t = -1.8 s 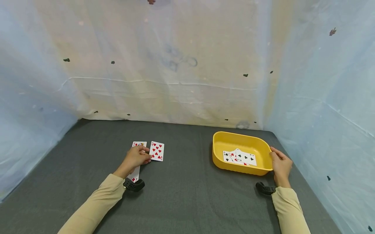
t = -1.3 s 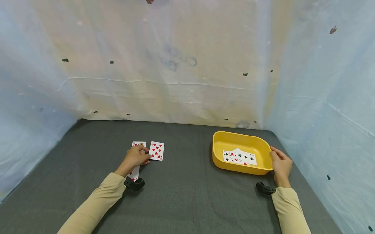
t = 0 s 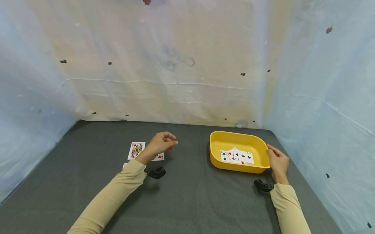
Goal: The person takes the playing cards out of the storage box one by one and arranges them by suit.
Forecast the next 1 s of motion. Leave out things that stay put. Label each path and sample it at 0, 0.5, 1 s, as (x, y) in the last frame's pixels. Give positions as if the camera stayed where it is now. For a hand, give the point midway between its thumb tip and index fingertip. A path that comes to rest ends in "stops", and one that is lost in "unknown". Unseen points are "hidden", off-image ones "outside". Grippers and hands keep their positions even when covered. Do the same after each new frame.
left hand: (174, 142) (197, 139) (218, 135)

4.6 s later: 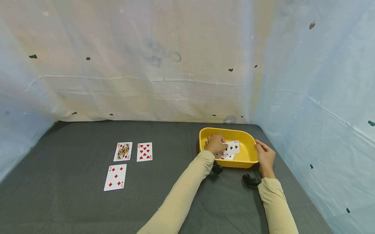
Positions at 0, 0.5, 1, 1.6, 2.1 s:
three of clubs card: (231, 148) (232, 145) (230, 136) (228, 132) (222, 131)
left hand: (224, 146) (226, 145) (223, 141) (221, 139) (216, 137)

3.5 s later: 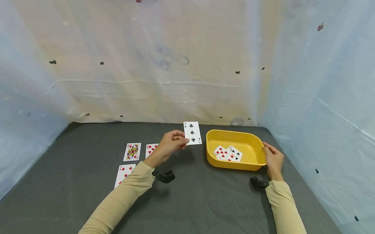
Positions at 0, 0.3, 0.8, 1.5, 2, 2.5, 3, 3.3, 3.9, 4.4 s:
three of clubs card: (193, 133) (186, 135) (179, 141) (174, 151) stops
left hand: (185, 139) (178, 141) (172, 147) (167, 155) (166, 157) (166, 157) (170, 149) (178, 145) (197, 138) (216, 141)

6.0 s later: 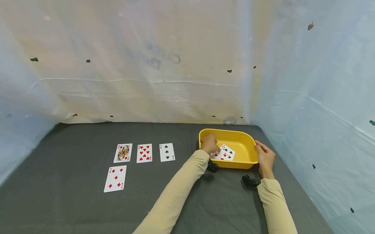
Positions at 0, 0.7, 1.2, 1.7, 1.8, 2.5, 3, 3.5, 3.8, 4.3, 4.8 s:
seven of hearts card: (219, 155) (220, 154) (221, 155) (223, 154) (224, 154) (224, 142) (225, 135) (220, 128) (220, 128) (210, 128) (200, 127)
left hand: (217, 147) (214, 152) (215, 152) (217, 152) (217, 151) (216, 143) (216, 138) (213, 135) (211, 134) (202, 135) (192, 136)

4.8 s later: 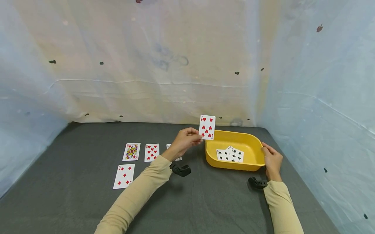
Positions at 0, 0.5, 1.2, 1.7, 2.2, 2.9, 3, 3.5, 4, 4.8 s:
seven of hearts card: (207, 127) (196, 130) (174, 136) (163, 145) (154, 164) (148, 174) stops
left hand: (199, 136) (186, 136) (164, 140) (153, 149) (144, 165) (139, 176) (139, 176) (140, 177) (140, 178) (159, 158)

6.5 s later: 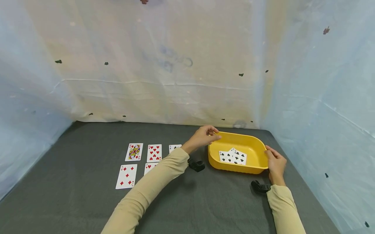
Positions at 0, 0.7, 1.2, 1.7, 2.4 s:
left hand: (217, 136) (227, 140) (229, 147) (227, 153) (224, 157)

